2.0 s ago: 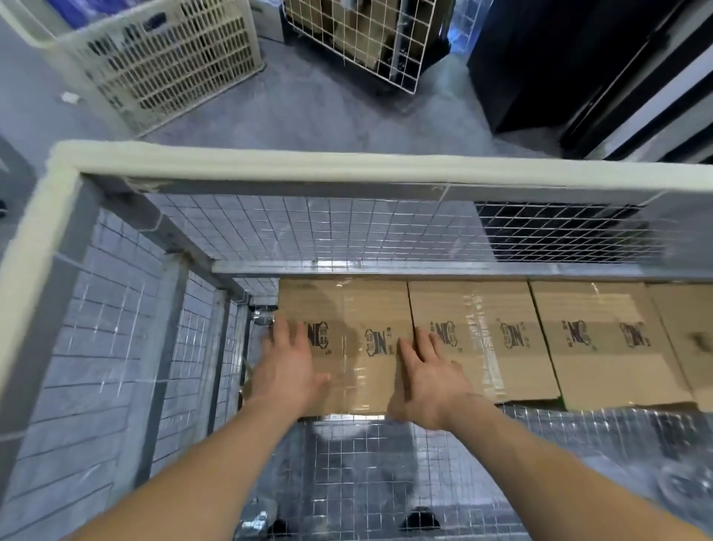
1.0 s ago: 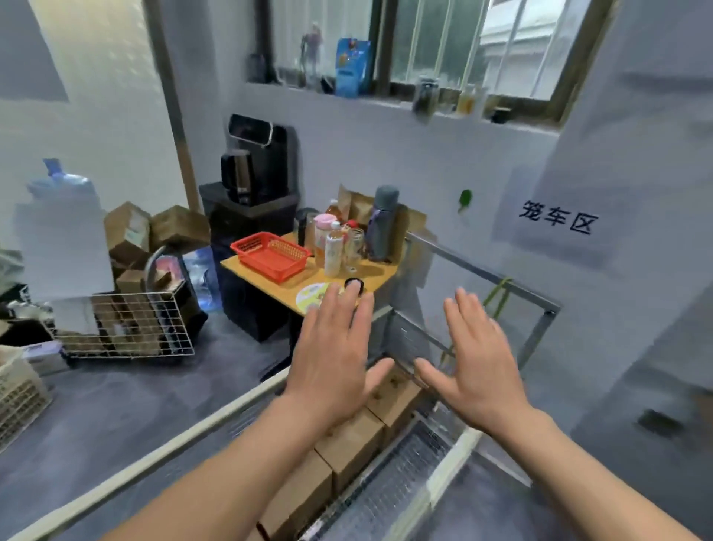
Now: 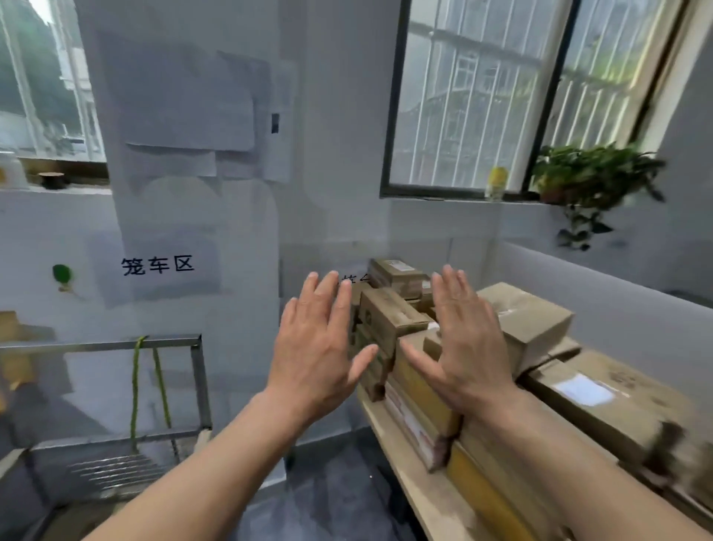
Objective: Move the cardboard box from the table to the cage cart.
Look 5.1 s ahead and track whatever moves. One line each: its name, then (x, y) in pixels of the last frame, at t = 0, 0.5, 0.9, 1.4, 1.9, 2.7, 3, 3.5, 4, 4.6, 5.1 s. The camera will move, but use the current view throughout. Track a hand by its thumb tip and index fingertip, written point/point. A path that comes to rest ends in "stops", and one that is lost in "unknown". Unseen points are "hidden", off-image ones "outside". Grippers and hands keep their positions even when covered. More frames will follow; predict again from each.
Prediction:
left hand: (374, 344)/(340, 287) (570, 421)/(527, 345) outside outside outside outside outside outside outside outside outside
right hand: (402, 338)/(435, 275) (658, 427)/(708, 361) outside outside outside outside outside outside outside outside outside/(291, 493)

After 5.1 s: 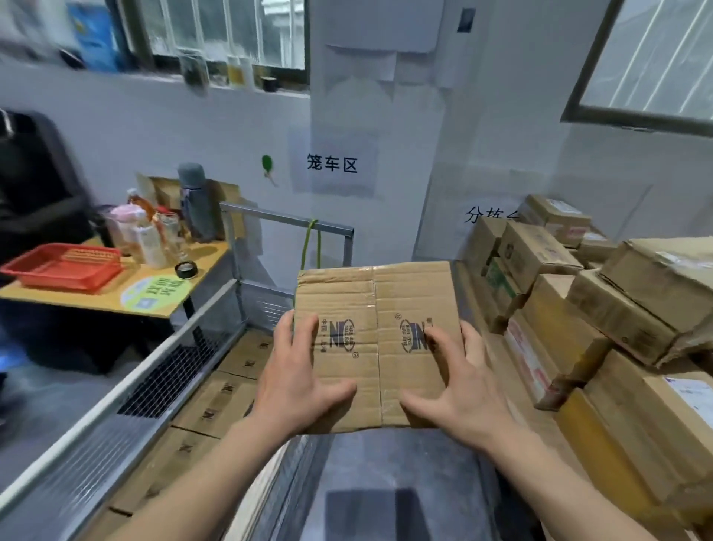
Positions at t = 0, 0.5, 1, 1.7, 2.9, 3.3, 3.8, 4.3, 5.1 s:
brown cardboard box with green stripe: (377, 344) (269, 245) (235, 263) (256, 334) (281, 360) (294, 367) stops
left hand: (359, 387)/(319, 316) (263, 293)/(207, 233) (245, 300)/(184, 267) (269, 349)/(226, 349) (291, 377)/(259, 377) (296, 390)/(273, 384) (301, 386)/(281, 377) (268, 354)/(245, 348) (284, 232)/(254, 209)
right hand: (402, 402)/(424, 328) (303, 287)/(306, 226) (266, 275)/(258, 236) (270, 327)/(263, 314) (293, 351)/(279, 341) (304, 356)/(289, 348) (315, 367)/(297, 360) (273, 342)/(266, 329) (296, 227)/(301, 203)

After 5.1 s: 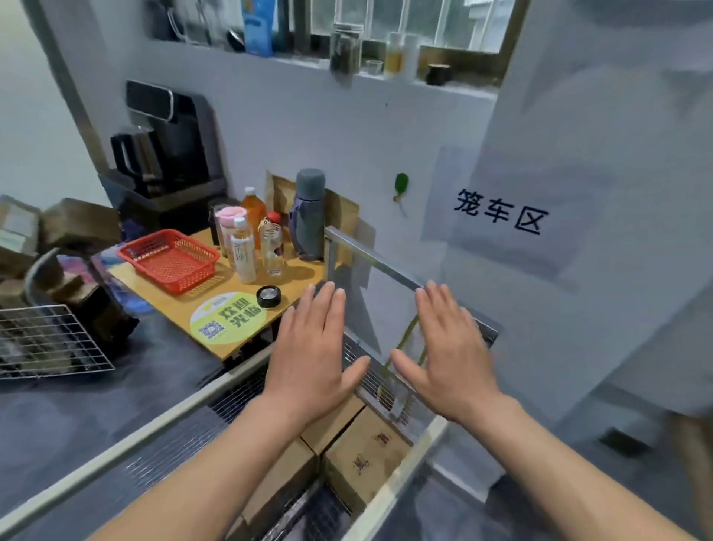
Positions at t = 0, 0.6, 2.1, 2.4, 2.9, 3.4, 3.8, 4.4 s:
left hand: (369, 353)/(334, 291) (705, 484)/(629, 326) unknown
right hand: (393, 347)/(421, 293) outside unknown

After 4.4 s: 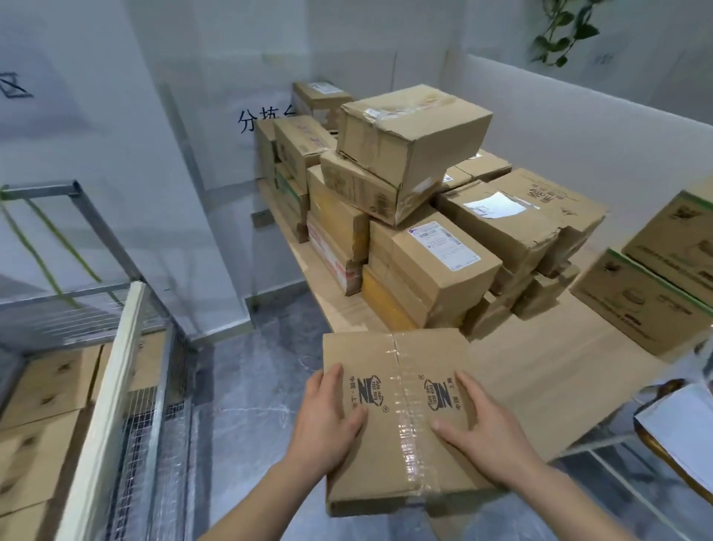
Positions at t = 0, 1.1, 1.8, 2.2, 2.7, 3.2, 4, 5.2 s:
brown cardboard box with green stripe: (403, 413) outside outside outside outside outside (52, 436) (100, 438)
left hand: (362, 401)/(340, 360) outside outside outside outside outside (54, 447)/(16, 479) (101, 473)/(85, 472)
right hand: (431, 423)/(459, 366) outside outside outside outside outside (68, 413)/(58, 410) (111, 404)/(105, 404)

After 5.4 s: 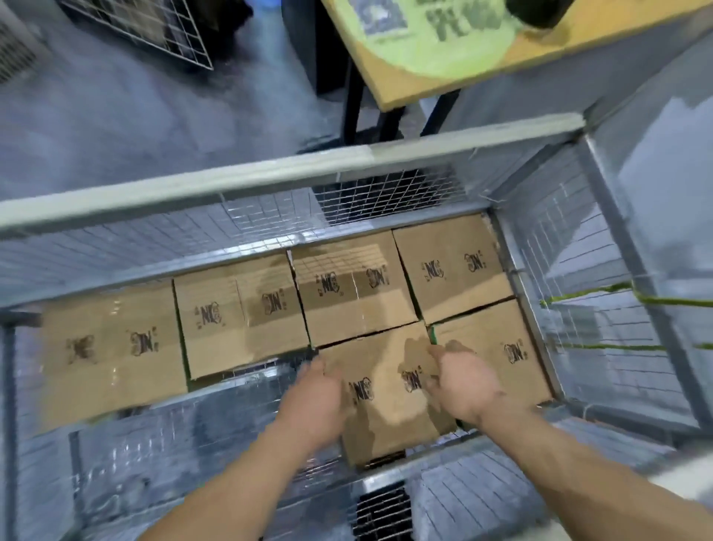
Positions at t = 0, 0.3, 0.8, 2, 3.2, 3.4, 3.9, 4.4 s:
left hand: (353, 408)/(338, 363) (389, 409)/(377, 283) unknown
right hand: (424, 377)/(430, 350) (487, 382)/(547, 311) unknown

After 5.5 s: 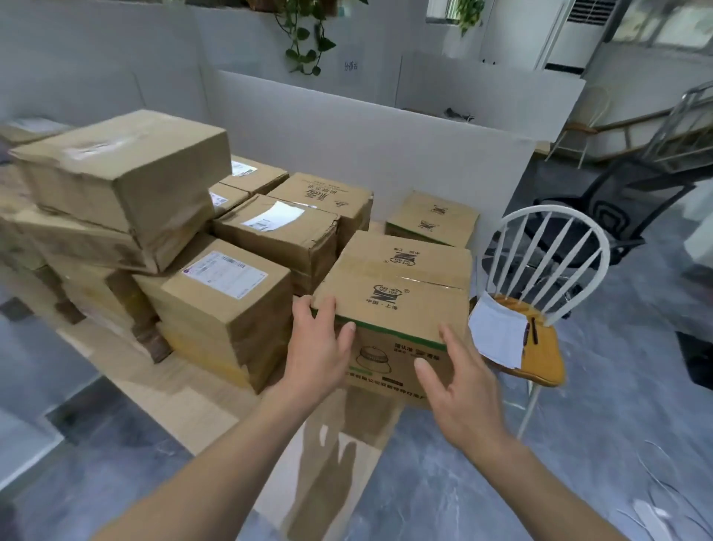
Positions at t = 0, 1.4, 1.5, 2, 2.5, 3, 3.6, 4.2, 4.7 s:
brown cardboard box with green stripe: (396, 307) (288, 426) (285, 428) (158, 509) outside hidden hidden outside outside
left hand: (349, 317)/(339, 302) (254, 489)/(209, 471) (248, 503)/(198, 484) outside unknown
right hand: (420, 356)/(443, 317) (327, 408)/(327, 359) (321, 427)/(320, 369) outside/(163, 491) unknown

